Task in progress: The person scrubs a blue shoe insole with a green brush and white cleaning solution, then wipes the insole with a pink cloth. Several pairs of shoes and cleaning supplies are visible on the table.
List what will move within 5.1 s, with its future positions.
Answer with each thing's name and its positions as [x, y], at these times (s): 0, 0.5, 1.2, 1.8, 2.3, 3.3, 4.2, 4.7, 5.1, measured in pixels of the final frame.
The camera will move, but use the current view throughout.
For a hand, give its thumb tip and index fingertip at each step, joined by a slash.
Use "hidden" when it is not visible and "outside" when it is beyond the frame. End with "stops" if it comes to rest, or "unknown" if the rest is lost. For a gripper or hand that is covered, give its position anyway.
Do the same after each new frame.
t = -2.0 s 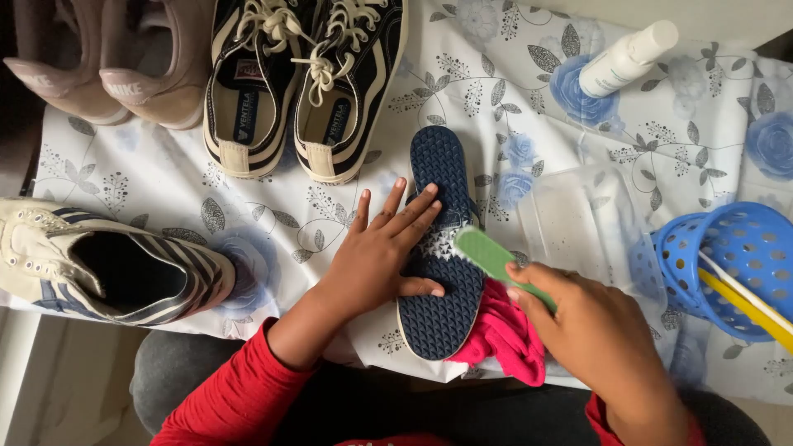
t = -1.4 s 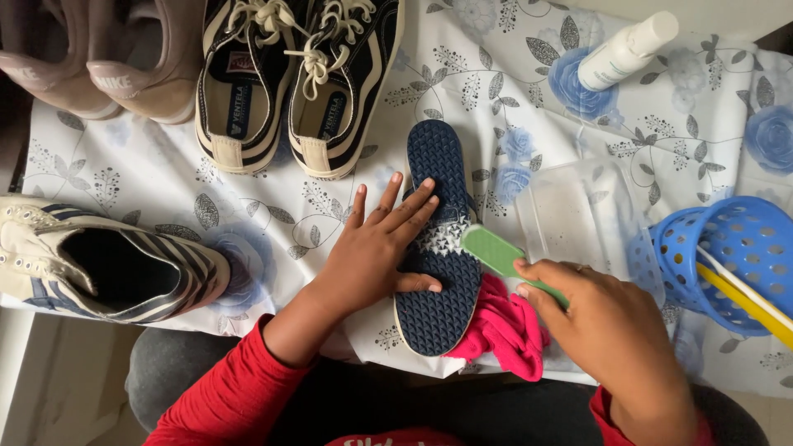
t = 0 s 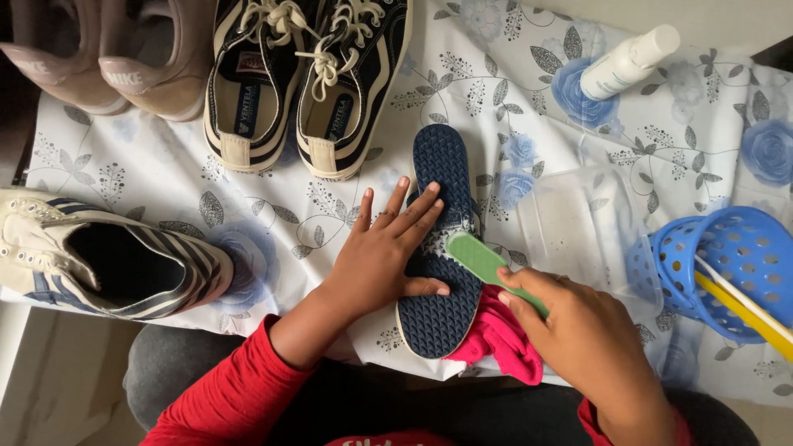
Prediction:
green scrub brush: [489, 266] [481, 260] [483, 275] [470, 264] [464, 269] [465, 269] [455, 268] [483, 270] [480, 269]
left hand: [448, 294]/[440, 203] [449, 294]/[440, 203] [450, 295]/[440, 203] [450, 295]/[440, 203] [449, 296]/[440, 203] [450, 298]/[440, 203] [449, 298]/[439, 204] [449, 298]/[439, 204] [457, 308]/[445, 210]
right hand: [511, 301]/[501, 272] [498, 296]/[495, 276] [507, 311]/[499, 284] [488, 301]/[486, 278] [485, 303]/[478, 277] [491, 302]/[484, 280] [478, 300]/[471, 280] [506, 303]/[499, 281] [500, 300]/[498, 281]

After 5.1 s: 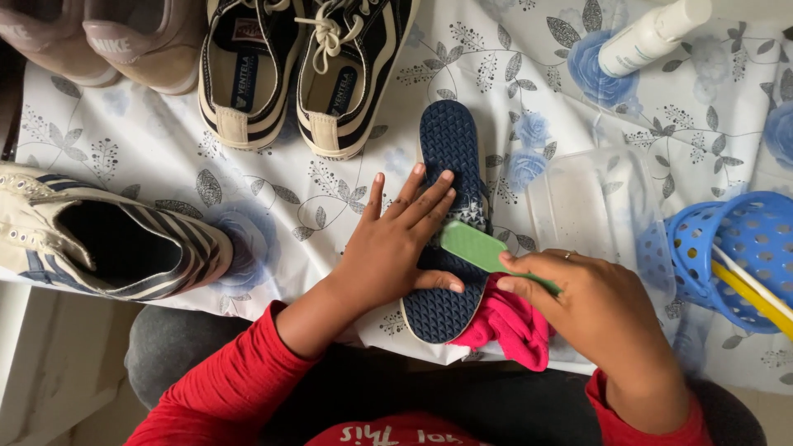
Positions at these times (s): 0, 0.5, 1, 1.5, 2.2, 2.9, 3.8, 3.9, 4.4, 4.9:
green scrub brush: [487, 253] [490, 266] [488, 250] [491, 262] [486, 258] [486, 267] [492, 264] [488, 256] [479, 267] [477, 266]
right hand: [508, 285]/[506, 266] [516, 295]/[513, 284] [511, 276]/[507, 262] [514, 289]/[514, 286] [509, 290]/[504, 273] [508, 298]/[506, 284] [511, 296]/[513, 278] [507, 287]/[506, 271] [500, 299]/[500, 283] [498, 300]/[499, 285]

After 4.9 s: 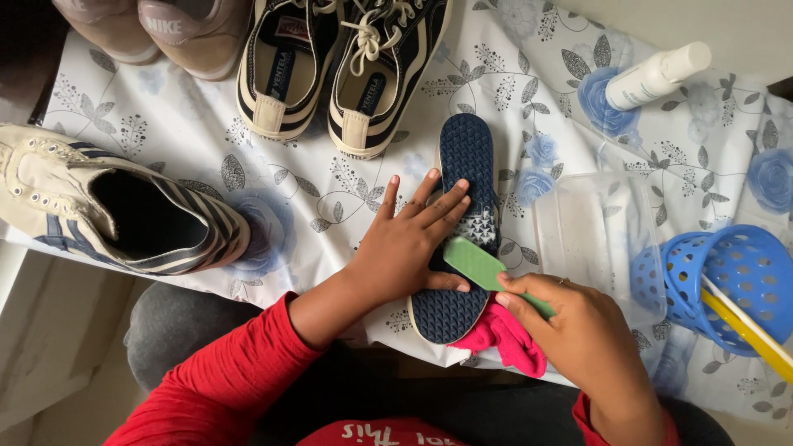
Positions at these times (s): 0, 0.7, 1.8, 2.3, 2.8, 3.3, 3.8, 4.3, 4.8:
green scrub brush: [487, 270] [482, 268] [487, 252] [468, 272] [481, 259] [474, 268] [465, 268] [477, 258] [460, 270]
left hand: [468, 293]/[468, 199] [429, 300]/[461, 199] stops
right hand: [506, 304]/[506, 290] [498, 299]/[499, 284] [499, 283]/[503, 270] [481, 307]/[485, 293] [495, 293]/[500, 282] [487, 303]/[492, 288] [481, 302]/[484, 288] [489, 292]/[494, 283] [474, 305]/[479, 289]

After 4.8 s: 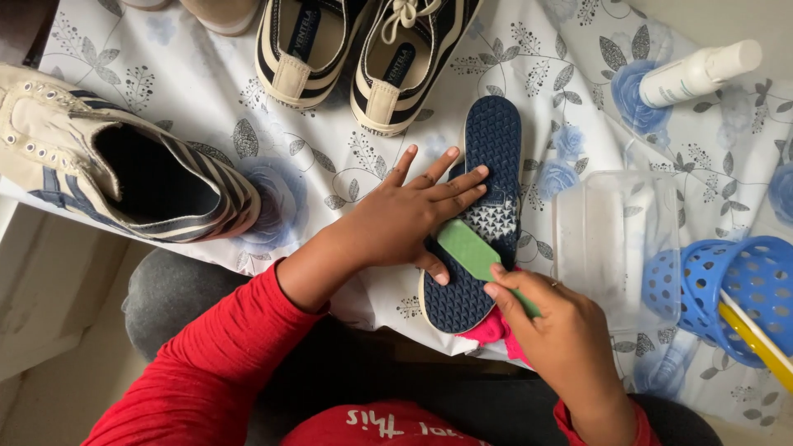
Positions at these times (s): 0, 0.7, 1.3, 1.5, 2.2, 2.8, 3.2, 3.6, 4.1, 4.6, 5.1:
green scrub brush: [480, 259] [493, 250] [478, 254] [487, 248] [522, 245] [528, 241] [511, 253] [497, 264] [498, 259] [518, 249] [498, 262]
left hand: [442, 285]/[484, 188] [441, 284]/[484, 188] [442, 279]/[483, 188] [442, 279]/[484, 187] [463, 268]/[485, 185] [461, 266]/[487, 183] [456, 278]/[487, 183] stops
right hand: [493, 296]/[498, 280] [505, 283]/[509, 273] [489, 288]/[493, 274] [500, 281]/[505, 267] [531, 277]/[537, 262] [546, 283]/[542, 261] [523, 297]/[523, 277] [508, 308]/[509, 288] [505, 303]/[507, 283] [526, 291]/[529, 266] [505, 304]/[509, 284]

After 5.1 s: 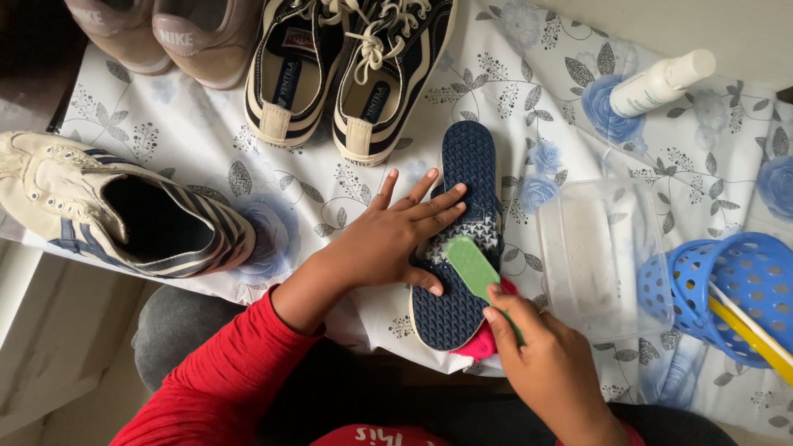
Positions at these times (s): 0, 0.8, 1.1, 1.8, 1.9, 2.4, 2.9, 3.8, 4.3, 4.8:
green scrub brush: [481, 278] [489, 270] [490, 269] [498, 264] [483, 275] [513, 261] [500, 262] [492, 258] [514, 243] [490, 259]
right hand: [490, 319]/[493, 299] [500, 309]/[503, 287] [502, 309]/[503, 286] [509, 302]/[511, 282] [495, 317]/[495, 299] [521, 299]/[523, 278] [509, 304]/[510, 283] [504, 297]/[504, 274] [521, 280]/[525, 259] [500, 301]/[501, 278]

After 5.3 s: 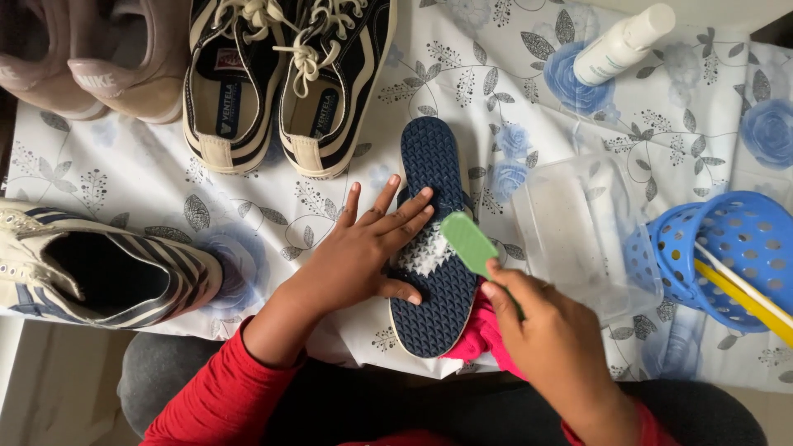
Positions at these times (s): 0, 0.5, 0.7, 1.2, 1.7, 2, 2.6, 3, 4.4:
green scrub brush: [478, 254] [475, 265] [473, 266] [489, 251] [463, 274] [471, 264] [481, 251] [481, 250] [474, 262]
right hand: [489, 293]/[490, 272] [491, 303]/[493, 282] [484, 307]/[489, 284] [501, 287]/[506, 268] [476, 316]/[475, 293] [481, 309]/[483, 279] [493, 293]/[498, 270] [495, 296]/[496, 268] [487, 305]/[485, 278]

